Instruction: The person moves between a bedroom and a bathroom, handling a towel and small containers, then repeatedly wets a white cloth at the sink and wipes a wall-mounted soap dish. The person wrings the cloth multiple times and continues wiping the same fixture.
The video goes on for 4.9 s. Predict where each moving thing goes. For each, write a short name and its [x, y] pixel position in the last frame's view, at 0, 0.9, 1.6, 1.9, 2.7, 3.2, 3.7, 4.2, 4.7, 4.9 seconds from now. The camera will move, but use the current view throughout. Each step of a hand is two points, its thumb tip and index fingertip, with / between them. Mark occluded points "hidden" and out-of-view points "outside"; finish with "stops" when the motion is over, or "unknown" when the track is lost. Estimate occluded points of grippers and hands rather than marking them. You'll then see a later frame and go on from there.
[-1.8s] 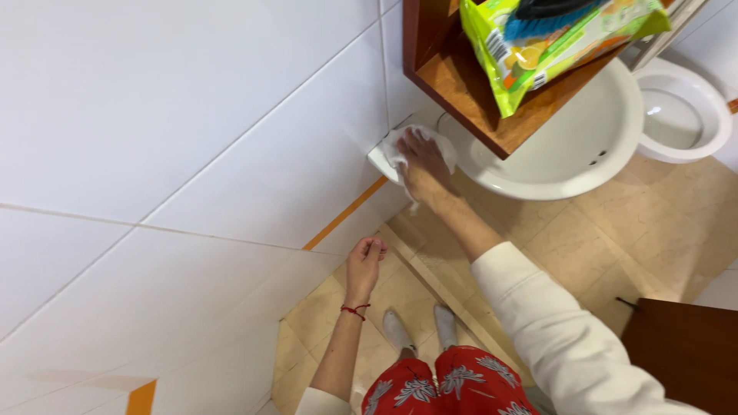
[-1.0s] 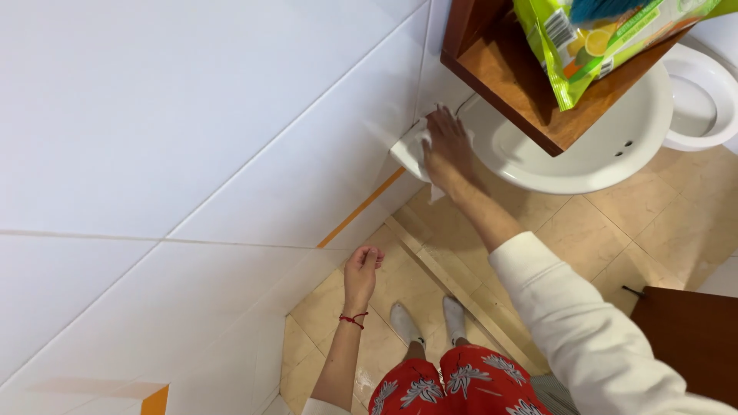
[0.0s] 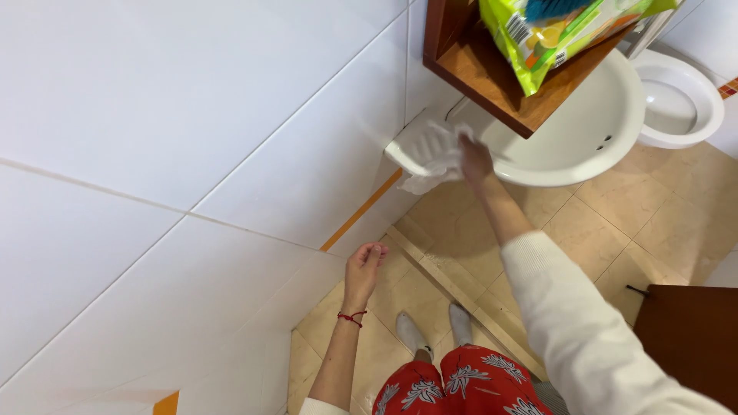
white cloth: [436, 168] [623, 274] outside [702, 234] [736, 142] [691, 112] [642, 91] [598, 77] [561, 70] [551, 58]
left hand: [377, 246]/[385, 246] [629, 299]/[604, 261] outside/[717, 266] [680, 210]/[678, 209] [666, 121]/[657, 124] [671, 100]/[663, 104] [640, 69]/[635, 64] [608, 60]/[586, 51] [553, 64]/[547, 65] [541, 63]/[526, 61]
right hand: [457, 137]/[452, 134] [667, 257]/[623, 248] outside [724, 226]/[693, 212] outside/[736, 102] [710, 76]/[690, 86] [652, 74]/[627, 75] [597, 53]/[575, 59] [525, 19]/[510, 7] [499, 10]/[488, 5]

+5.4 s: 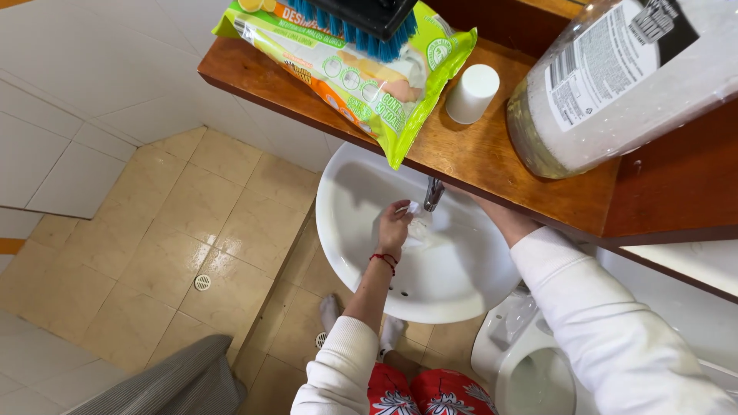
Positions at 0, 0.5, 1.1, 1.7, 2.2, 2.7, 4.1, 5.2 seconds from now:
left hand: [410, 215]/[408, 202] [419, 207]/[418, 199] [423, 235]/[415, 230] [413, 229]/[412, 227] [419, 222]/[418, 216] [424, 220]/[430, 216] stops
right hand: [444, 161]/[449, 146] [450, 179]/[456, 168] [438, 212]/[434, 208] [439, 217]/[435, 218] [430, 225]/[425, 221] [427, 221]/[418, 216] [432, 215]/[423, 214] [459, 176]/[470, 165]

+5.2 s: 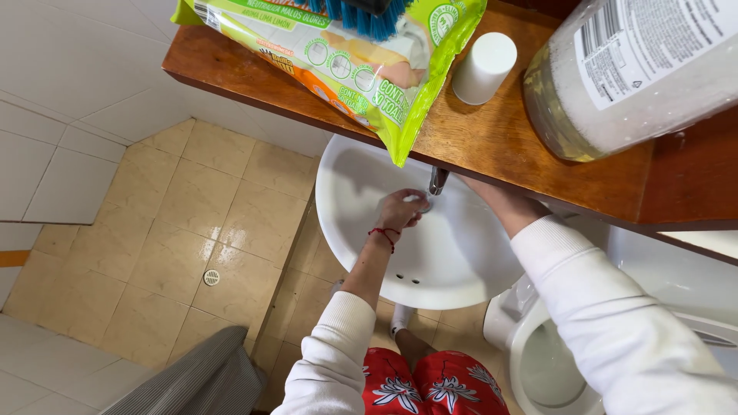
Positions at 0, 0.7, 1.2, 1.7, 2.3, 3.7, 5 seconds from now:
white cloth: [422, 205] [402, 198] [358, 205] [179, 188] [84, 203] outside outside
left hand: [426, 199]/[424, 197] [391, 186]/[408, 194] [352, 212]/[365, 207] [195, 258]/[212, 253] [91, 286]/[107, 278] outside outside
right hand: [454, 152]/[466, 138] [411, 192]/[404, 193] [358, 182]/[354, 188] [158, 180]/[178, 193] [50, 192]/[80, 207] [9, 126]/[28, 128] outside

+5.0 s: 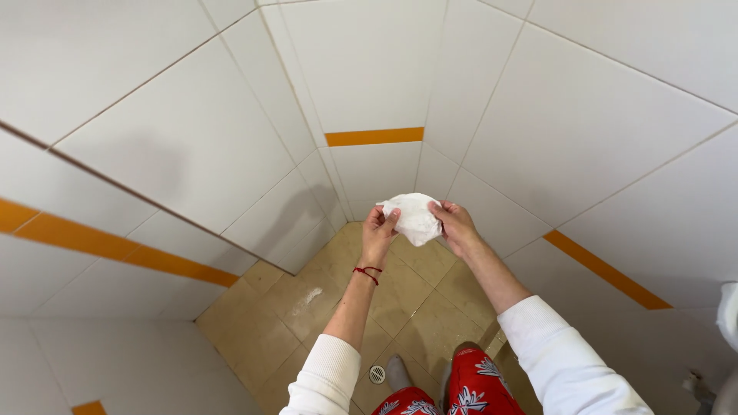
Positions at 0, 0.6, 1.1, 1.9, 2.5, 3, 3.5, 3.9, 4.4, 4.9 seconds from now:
white cloth: [413, 218] [431, 177] [441, 164] [467, 221] [481, 251] [496, 267] [521, 281] [523, 278] [532, 292] [525, 297]
left hand: [397, 210]/[397, 209] [419, 153]/[421, 156] [434, 131]/[434, 137] [482, 192]/[483, 200] [491, 221]/[488, 224] [496, 258]/[494, 260] [468, 263]/[466, 259] [462, 241]/[465, 232] [508, 283]/[531, 252] [488, 286]/[491, 284]
right hand: [427, 207]/[421, 207] [442, 189]/[439, 186] [469, 162]/[445, 162] [483, 228]/[477, 226] [496, 265]/[507, 260] [520, 266]/[513, 266] [584, 289]/[571, 281] [588, 291]/[573, 282] [547, 274]/[539, 270] [602, 303]/[586, 293]

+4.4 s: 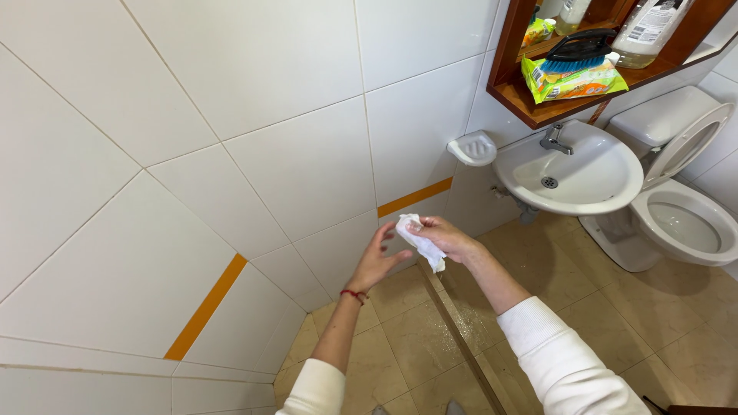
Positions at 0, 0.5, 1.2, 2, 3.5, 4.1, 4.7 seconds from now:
white cloth: [421, 240] [422, 247] [451, 242] [471, 269] [470, 175] [461, 151] [460, 140]
left hand: [408, 254]/[393, 226] [405, 269]/[404, 265] [411, 246]/[404, 239] [473, 251]/[473, 240] [433, 227]/[431, 226] [449, 216]/[445, 219] [454, 226]/[450, 228]
right hand: [412, 224]/[407, 227] [442, 203]/[433, 208] [488, 223]/[488, 225] [462, 265]/[457, 259] [473, 151]/[483, 143] [447, 152]/[451, 138] [455, 154]/[450, 144]

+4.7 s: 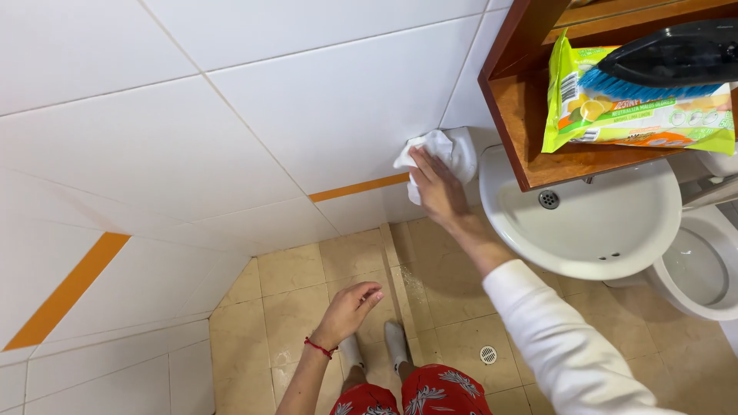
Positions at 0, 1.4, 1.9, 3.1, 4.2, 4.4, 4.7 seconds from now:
white cloth: [431, 159] [421, 160] [443, 158] [442, 173] [442, 169] [446, 166] [457, 155]
left hand: [380, 295]/[379, 288] [412, 292]/[410, 291] [442, 266]/[440, 267] [453, 248]/[459, 247] [440, 260]/[444, 258] [438, 264]/[442, 261] [440, 267]/[443, 264]
right hand: [419, 178]/[416, 161] [426, 179]/[412, 168] [446, 171]/[441, 165] [453, 148]/[447, 146] [452, 153]/[445, 147] [457, 150]/[455, 145] [468, 147]/[468, 131]

